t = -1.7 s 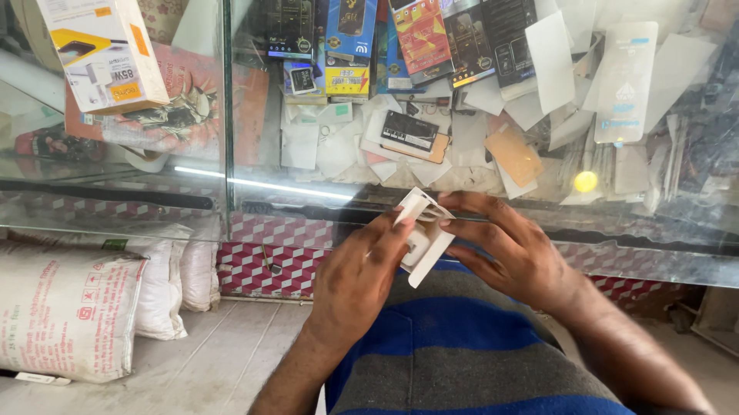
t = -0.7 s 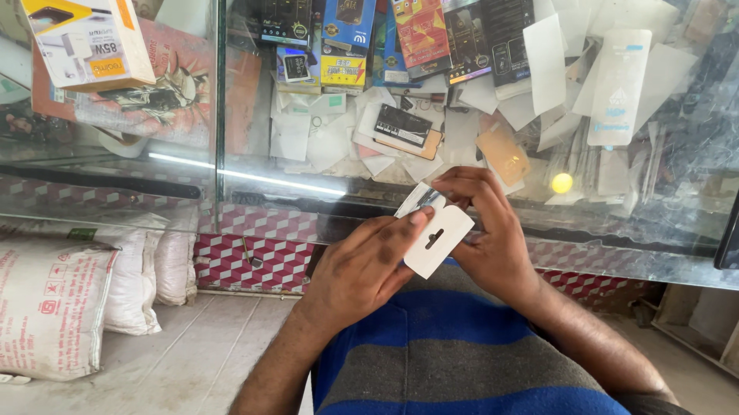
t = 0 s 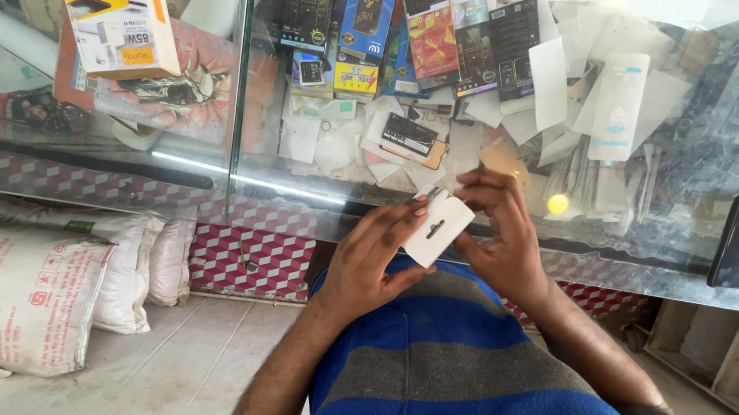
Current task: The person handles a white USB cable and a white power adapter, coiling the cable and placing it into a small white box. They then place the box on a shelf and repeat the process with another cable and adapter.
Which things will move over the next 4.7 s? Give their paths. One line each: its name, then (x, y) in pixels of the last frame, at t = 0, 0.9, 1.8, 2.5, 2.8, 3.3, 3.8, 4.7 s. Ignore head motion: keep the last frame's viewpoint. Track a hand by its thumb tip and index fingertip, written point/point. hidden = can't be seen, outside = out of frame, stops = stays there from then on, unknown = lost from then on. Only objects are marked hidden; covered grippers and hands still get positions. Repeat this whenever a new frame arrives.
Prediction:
small white charger box: (435, 226) (437, 239) (460, 242) (459, 244) (461, 246) (462, 248) (454, 241) (456, 243)
left hand: (430, 268)/(421, 213) (404, 235)/(434, 211) (452, 264)/(458, 221) (441, 279)/(462, 232) (439, 283)/(466, 237) (451, 286)/(458, 224) (425, 231)/(432, 204) (431, 228)/(459, 205)
right hand: (448, 229)/(458, 190) (453, 261)/(455, 247) (463, 265)/(470, 260) (465, 266)/(478, 258) (468, 265)/(481, 257) (482, 266)/(491, 264) (477, 269)/(484, 263) (482, 236)/(486, 214)

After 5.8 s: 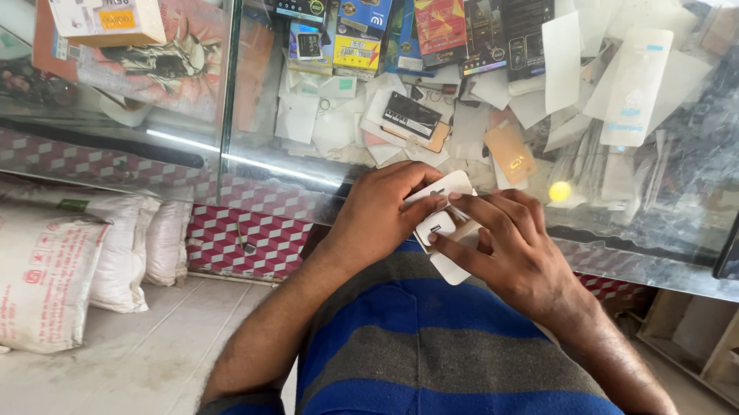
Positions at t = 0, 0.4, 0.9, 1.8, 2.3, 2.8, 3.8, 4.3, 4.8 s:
small white charger box: (445, 227) (449, 235) (451, 241) (454, 240) (457, 236) (461, 232) (445, 209) (423, 184) (416, 215)
left hand: (448, 200)/(442, 181) (443, 211)/(452, 186) (433, 240)/(445, 199) (442, 245)/(469, 212) (437, 260)/(460, 212) (441, 258)/(463, 213) (431, 230)/(448, 199) (406, 210)/(390, 144) (391, 213)/(388, 171)
right hand: (472, 236)/(434, 234) (470, 235)/(441, 231) (474, 249)/(470, 234) (463, 259)/(466, 237) (470, 242)/(480, 233) (452, 262)/(467, 231) (452, 235)/(472, 206) (462, 209)/(475, 185) (477, 229)/(472, 218)

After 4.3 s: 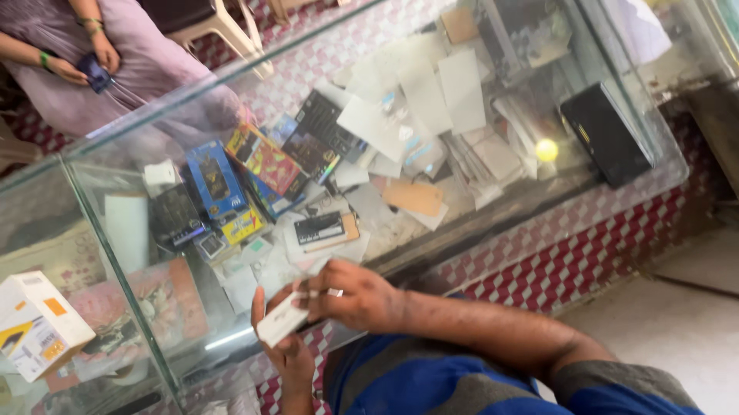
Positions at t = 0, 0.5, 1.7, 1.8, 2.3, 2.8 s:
small white charger box: (284, 317) (311, 334) outside outside outside outside
left hand: (287, 343)/(267, 293) (312, 335)/(295, 302) outside outside outside outside
right hand: (319, 317)/(298, 304) (347, 320)/(318, 326) (374, 374)/(358, 365) (386, 352)/(374, 341) (367, 328)/(365, 316) (376, 344)/(366, 329)

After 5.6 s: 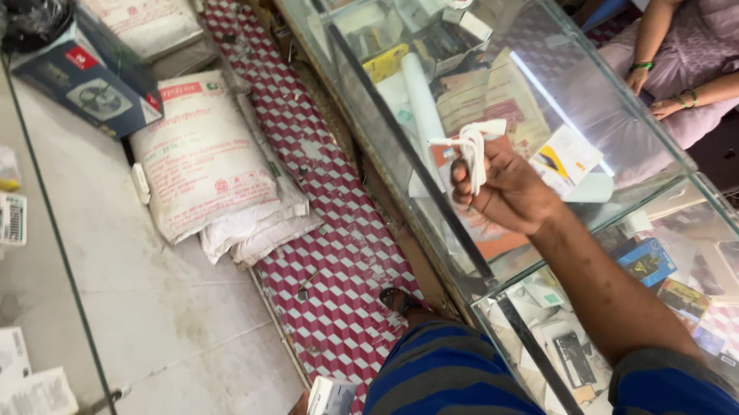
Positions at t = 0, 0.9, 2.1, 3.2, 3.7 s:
small white charger box: hidden outside outside outside (526, 311)
coiled white USB cable: (472, 148) (349, 336) outside (387, 385) (592, 330)
right hand: (482, 158)/(464, 149) (357, 338)/(339, 352) outside outside/(366, 405) (530, 334)/(545, 314)

